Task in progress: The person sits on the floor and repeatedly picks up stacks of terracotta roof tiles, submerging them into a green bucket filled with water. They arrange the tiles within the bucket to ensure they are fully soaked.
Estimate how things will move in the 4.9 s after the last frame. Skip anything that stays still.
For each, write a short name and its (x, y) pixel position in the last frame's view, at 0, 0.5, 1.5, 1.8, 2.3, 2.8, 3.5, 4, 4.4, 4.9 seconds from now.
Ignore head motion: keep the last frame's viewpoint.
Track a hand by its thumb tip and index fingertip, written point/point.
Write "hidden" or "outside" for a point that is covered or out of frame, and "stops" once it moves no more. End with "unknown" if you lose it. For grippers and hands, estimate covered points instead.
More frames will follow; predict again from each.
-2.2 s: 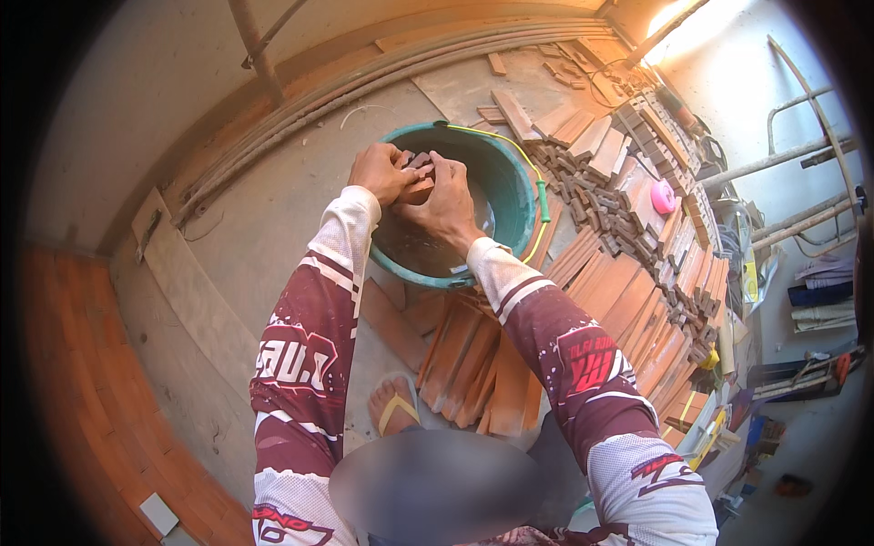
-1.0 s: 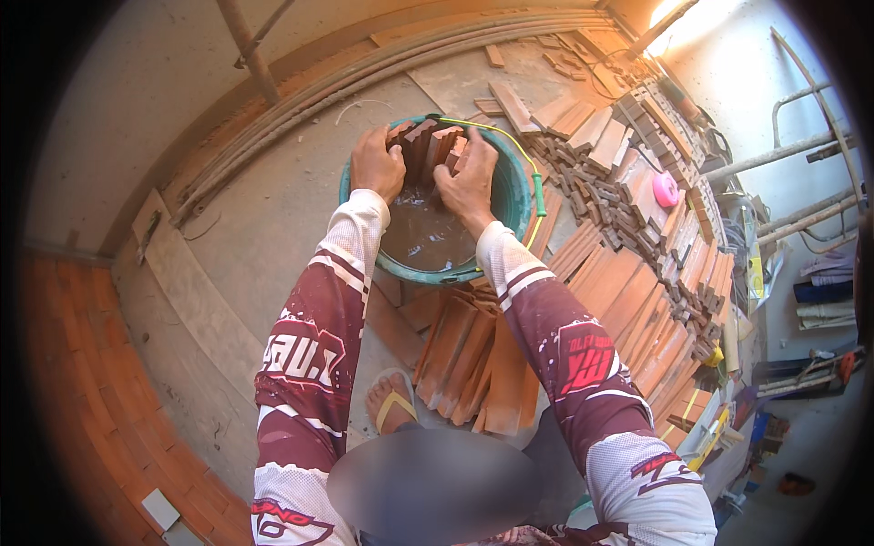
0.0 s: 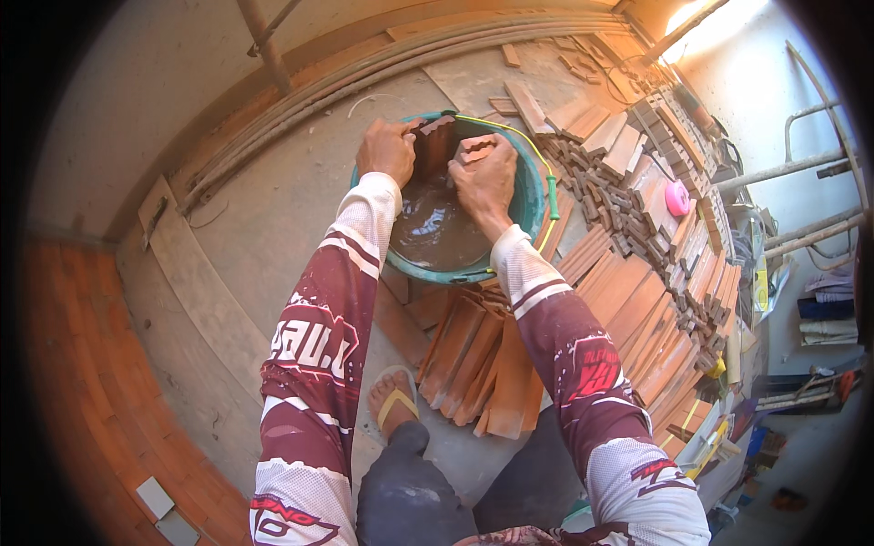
pair of terracotta tiles: hidden hidden hidden (633, 304) (604, 304) (606, 306) (606, 329) (673, 235) (456, 175) (415, 173)
left hand: (411, 137)/(408, 127) (404, 134)/(400, 117) (424, 143)/(418, 116) (409, 147)/(403, 115) (426, 269)/(415, 243) (407, 313)/(402, 293) (404, 315)/(405, 297) (429, 329)/(428, 310) (425, 329)/(422, 311) (418, 327)/(414, 311)
right hand: (456, 161)/(496, 135) (452, 150)/(483, 129) (471, 158)/(493, 136) (532, 207)/(555, 188) (616, 259)/(638, 258) (617, 265)/(640, 254) (611, 287)/(630, 279) (693, 233)/(719, 217) (450, 148)/(485, 114) (399, 173)/(419, 148)

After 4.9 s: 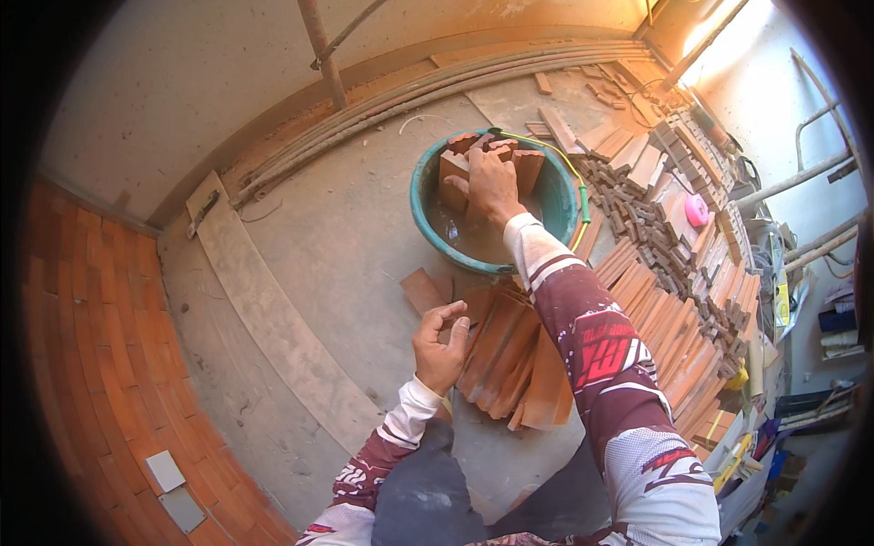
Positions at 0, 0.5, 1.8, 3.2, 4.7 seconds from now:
small stack of terracotta tiles: hidden hidden (581, 202) (567, 194) (452, 183)
left hand: (463, 321)/(460, 305) (472, 323)/(470, 307) (464, 332)/(464, 324) (489, 323)/(489, 314) (481, 326)/(484, 318)
right hand: (448, 181)/(466, 160) (459, 156)/(483, 110) (554, 203)/(582, 216) (620, 210)/(615, 189) (443, 194)/(431, 172)

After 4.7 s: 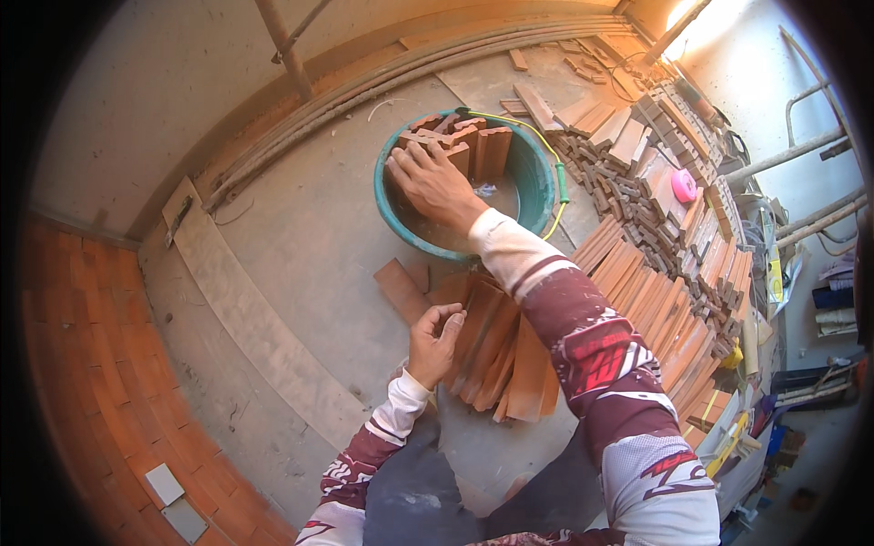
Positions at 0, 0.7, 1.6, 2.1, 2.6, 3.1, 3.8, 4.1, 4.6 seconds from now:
stack of ribbed terracotta tiles: hidden hidden (601, 287) (594, 283) (599, 281) (614, 243) (579, 250) (621, 218) (478, 175)
right hand: (408, 183)/(394, 160) (397, 161)/(398, 155) (605, 259)/(631, 263) (599, 265)/(625, 267) (592, 269)/(626, 256) (601, 238)/(638, 225) (580, 245)/(580, 251) (618, 223)/(617, 215) (467, 197)/(479, 170)

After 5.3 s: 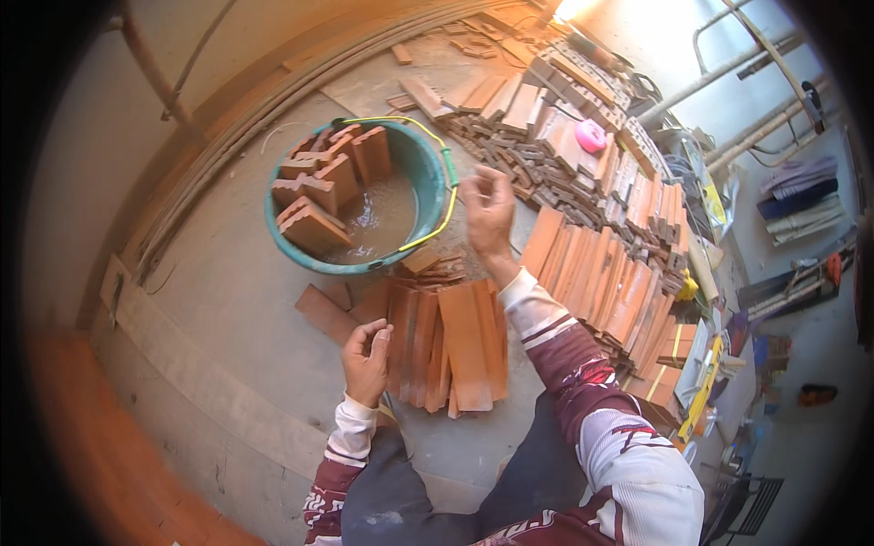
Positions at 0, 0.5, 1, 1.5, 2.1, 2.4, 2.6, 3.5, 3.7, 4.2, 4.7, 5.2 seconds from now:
stack of ribbed terracotta tiles: (313, 227) (313, 227) (313, 227) (313, 227) (313, 227) (313, 227) (313, 227) (313, 227) (313, 227) (313, 227) (321, 222) (325, 213)
small stack of terracotta tiles: hidden hidden hidden (594, 275) (589, 279) (592, 276) (585, 268) (397, 177) (398, 175) (377, 176) stops
left hand: (385, 330)/(385, 322) (393, 337)/(394, 330) (392, 339)/(392, 333) (390, 337)/(391, 330) (398, 334)/(400, 326) (402, 332)/(403, 325) (405, 331)/(405, 323) (396, 330)/(396, 323) (397, 330)/(397, 321) (332, 281)/(325, 268) (306, 232)/(297, 207) (298, 194)/(309, 180)
right hand: (456, 187)/(472, 170) (528, 224)/(562, 214) (524, 229)/(545, 213) (501, 269)/(507, 241) (582, 255)/(612, 256) (582, 254)/(604, 246) (587, 255)/(603, 241) (383, 164)/(419, 127) (394, 159)/(433, 117) (554, 228)/(570, 212) (531, 277)/(538, 256) (536, 283)/(543, 265)

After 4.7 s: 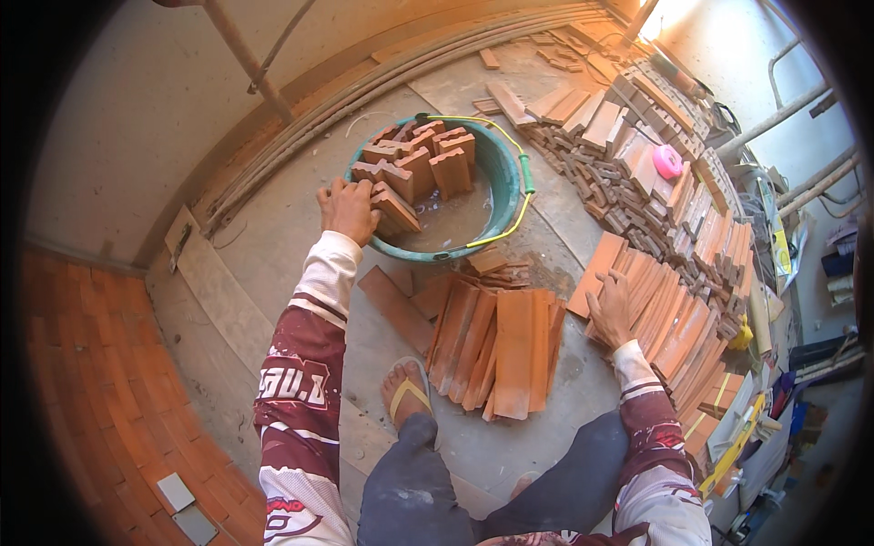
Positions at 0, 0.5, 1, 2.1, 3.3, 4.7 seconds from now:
small stack of terracotta tiles: (451, 173) (451, 173) (451, 173) (440, 168) (437, 183) (430, 169)
left hand: (375, 217)/(369, 192) (371, 179)/(383, 168) (392, 211)/(376, 166) (402, 216)/(384, 169) (404, 212)/(398, 162) (388, 209)/(387, 168)
right hand: (590, 295)/(600, 274) (594, 302)/(603, 284) (643, 280)/(659, 264) (437, 184)/(428, 151) (456, 176)/(451, 157) (438, 183)/(440, 161)

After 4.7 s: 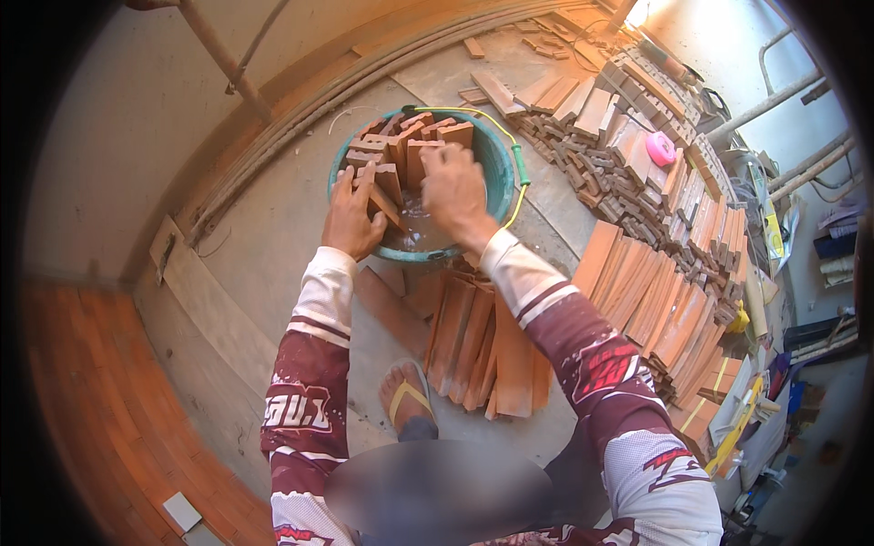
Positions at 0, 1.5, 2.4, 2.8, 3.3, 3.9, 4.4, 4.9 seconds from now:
stack of ribbed terracotta tiles: (382, 205) (389, 200) (385, 208) (382, 204) (386, 210) (391, 183) stops
bunch of three terracotta tiles: (632, 303) (629, 298) (619, 301) (626, 311) (619, 189) (423, 207) (410, 205) (457, 178)
left hand: (381, 205)/(378, 162) (377, 176)/(363, 163) (374, 174)/(360, 163) (376, 175)/(362, 162) (379, 174)/(366, 162) (381, 176)/(380, 162) (386, 173)/(382, 164) (399, 175)/(380, 158)
right hand: (432, 175)/(433, 152) (616, 261)/(643, 245) (615, 263)/(630, 250) (631, 282)/(645, 273) (639, 147)/(668, 127) (414, 182)/(424, 158) (411, 214)/(413, 180) (443, 194)/(455, 155)

